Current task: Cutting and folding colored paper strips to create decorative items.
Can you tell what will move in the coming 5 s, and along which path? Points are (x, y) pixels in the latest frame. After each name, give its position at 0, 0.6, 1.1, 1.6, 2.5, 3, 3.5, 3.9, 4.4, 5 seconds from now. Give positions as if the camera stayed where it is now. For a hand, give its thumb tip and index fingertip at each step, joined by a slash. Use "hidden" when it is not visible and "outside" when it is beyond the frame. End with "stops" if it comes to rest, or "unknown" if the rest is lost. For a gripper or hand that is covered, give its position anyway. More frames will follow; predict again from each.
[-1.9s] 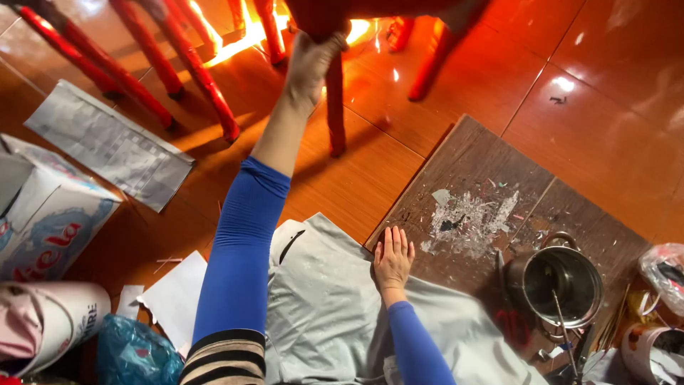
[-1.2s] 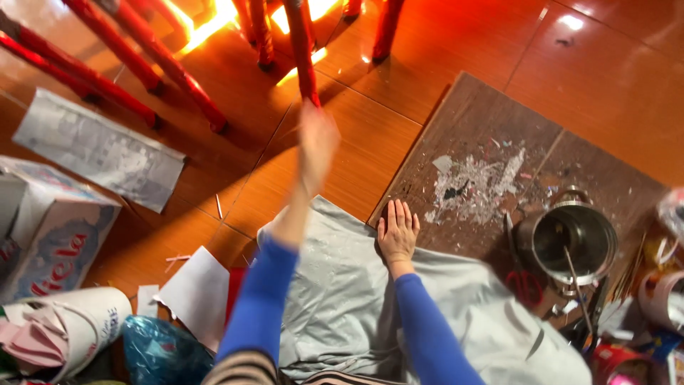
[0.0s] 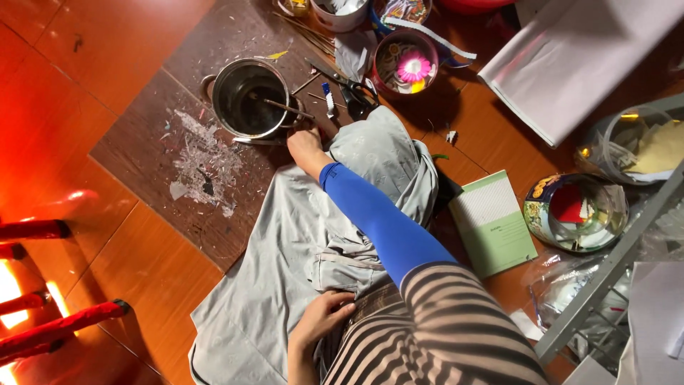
red-handled scissors: (299, 130) (260, 156) (256, 145) (251, 128) (244, 126) (216, 193) (210, 244) stops
long red paper strip with pale back: outside outside outside outside outside outside outside (190, 352) outside outside
left hand: (352, 307)/(353, 297) (170, 366)/(174, 353) outside outside (234, 374)/(226, 383) outside outside outside outside/(170, 376) (220, 328)/(211, 302)
right hand: (297, 146)/(298, 151) (278, 155)/(270, 142) (278, 144)/(273, 139) (269, 123)/(257, 112) (259, 118)/(245, 110) (233, 177)/(221, 171) (213, 296)/(209, 298) (236, 328)/(234, 332) (232, 357)/(201, 359) (208, 337)/(179, 342)

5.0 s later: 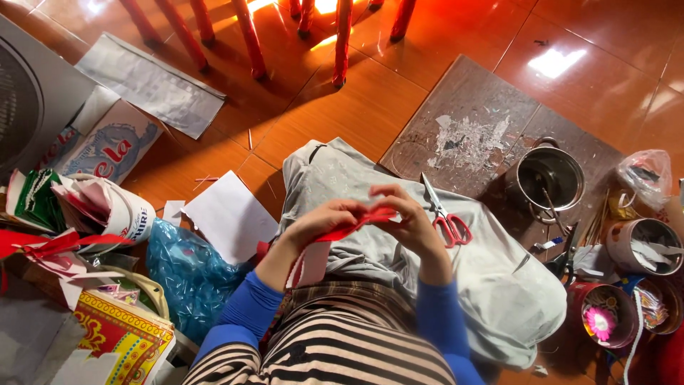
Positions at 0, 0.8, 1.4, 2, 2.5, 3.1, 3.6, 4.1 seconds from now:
long red paper strip with pale back: (342, 227) (356, 230) (360, 234) (392, 191) (368, 190) (365, 194) (364, 201) (377, 230)
left hand: (350, 224)/(369, 212) (365, 217)/(375, 212) (369, 214)/(377, 215) (335, 202)/(339, 196) (313, 185)/(315, 181) (302, 187)/(307, 181) (290, 205)/(297, 204) (294, 232)/(310, 231)
right hand: (370, 225)/(371, 205) (390, 194)/(392, 187) (393, 195)/(391, 188) (449, 177)/(444, 176) (426, 192)/(424, 185) (421, 201)/(420, 197) (433, 207)/(425, 203) (429, 219)/(425, 217)

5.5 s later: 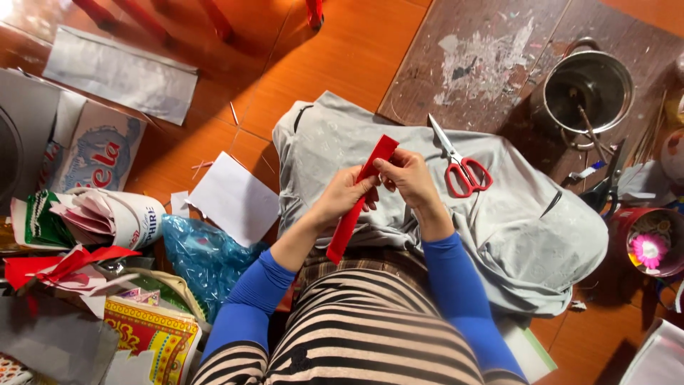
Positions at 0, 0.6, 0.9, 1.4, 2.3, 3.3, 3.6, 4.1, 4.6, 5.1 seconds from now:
red-handled scissors: (456, 160) (456, 160) (456, 160) (456, 160) (456, 160) (456, 160) (456, 160) (456, 160) (456, 144) (411, 173)
long red paper strip with pale back: (361, 199) (362, 206) (364, 209) (365, 200) (397, 162) (418, 139) (444, 128) (393, 125) (312, 120) (269, 115)
left hand: (376, 177)/(380, 183) (370, 172)/(380, 183) (370, 175)/(378, 188) (370, 171)/(379, 183) (379, 183)/(387, 196) (381, 175)/(390, 190) (363, 183)/(373, 195) (381, 176)/(374, 135) (320, 138)/(325, 128) (270, 117)/(281, 112)
right hand: (377, 160)/(375, 161) (379, 162)/(376, 161) (379, 158)/(377, 161) (400, 148)/(395, 161) (400, 149)/(396, 150) (393, 149)/(392, 152) (421, 131)/(418, 133) (381, 161)/(381, 143) (461, 158)/(470, 140) (413, 185)/(399, 172)

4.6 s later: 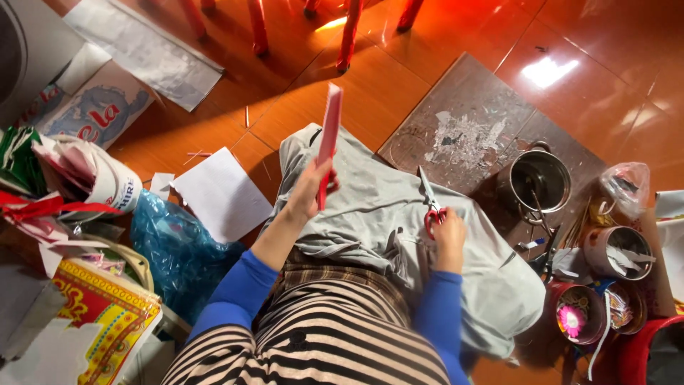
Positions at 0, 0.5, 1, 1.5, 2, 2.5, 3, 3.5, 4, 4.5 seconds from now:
red-handled scissors: (434, 206) (405, 215) (355, 231) (355, 223) (358, 225) (363, 230) (367, 225) (367, 220) (378, 218) (389, 218)
long red paper strip with pale back: (328, 144) (296, 126) (298, 125) (334, 152) (339, 153) (342, 156) (349, 172) (358, 187) (368, 203) (377, 208)
left hand: (332, 162)/(335, 156) (298, 128)/(306, 127) (297, 131)/(313, 125) (331, 146)/(345, 153) (337, 150)/(350, 158) (335, 147)/(345, 140) (348, 163)/(349, 156) (349, 167)/(352, 160) (366, 191)/(368, 183) (374, 190)/(376, 187)
right hand: (435, 220)/(445, 207) (405, 226)/(393, 212) (385, 234)/(340, 240) (370, 232)/(339, 220) (368, 231)/(338, 231) (370, 230)/(347, 232) (377, 233)/(345, 230) (383, 232)/(352, 232) (390, 226)/(360, 222) (395, 232)/(369, 224)

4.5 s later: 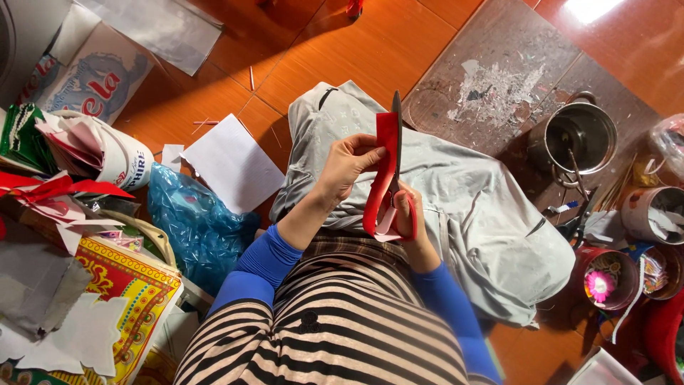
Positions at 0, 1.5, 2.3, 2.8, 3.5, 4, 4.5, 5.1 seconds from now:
red-handled scissors: (397, 180) (501, 162) (507, 160) (382, 184) (371, 184) (367, 189) (370, 188) (380, 201)
long red paper strip with pale back: (385, 169) (412, 192) (423, 187) (320, 75) (341, 97) (327, 109) (334, 110) (350, 138)
left hand: (382, 149)/(384, 145) (391, 216)/(409, 208) (401, 202)/(410, 206) (322, 77)/(341, 72) (341, 97)/(359, 94) (311, 77)/(331, 71) (323, 88)/(343, 83) (335, 95)/(351, 91)
right hand: (404, 194)/(377, 185) (452, 171)/(478, 149) (468, 162)/(492, 144) (376, 203)/(369, 182) (359, 197)/(360, 184) (357, 203)/(357, 199) (358, 202)/(358, 195) (366, 199)/(365, 202)

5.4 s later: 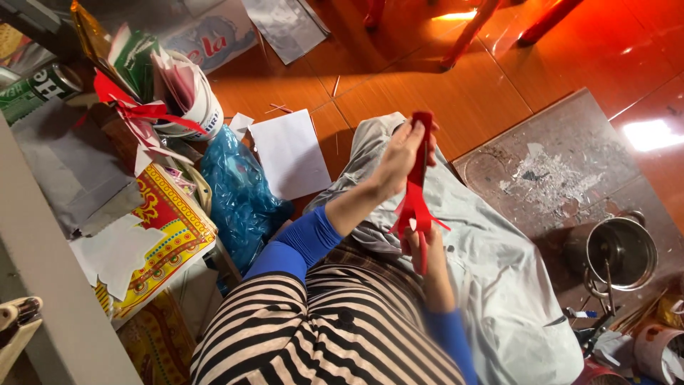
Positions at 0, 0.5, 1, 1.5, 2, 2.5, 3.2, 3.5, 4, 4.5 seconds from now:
red-handled scissors: (419, 230) (413, 220) (419, 218) (421, 215) (439, 209) (430, 209) (413, 213) (414, 214) (415, 216) (412, 220)
long red paper strip with pale back: (417, 173) (411, 174) (422, 179) (429, 184) (436, 179) (422, 158) (418, 133) (422, 138) (427, 149) (418, 134)
left hand: (419, 121)/(436, 128) (427, 127)/(423, 128) (430, 139)/(424, 150) (434, 152)/(432, 164) (428, 185)/(431, 189) (429, 150)/(439, 152) (420, 114)/(434, 118) (421, 121)/(437, 128) (423, 117)/(438, 127) (413, 105)/(429, 113)
right hand: (408, 226)/(406, 232) (403, 226)/(402, 224) (404, 218)/(405, 215) (410, 215)/(410, 217) (429, 215)/(420, 211) (433, 224)/(416, 207) (399, 222)/(401, 211) (398, 219)/(403, 210) (400, 218)/(406, 215) (396, 227)/(404, 221)

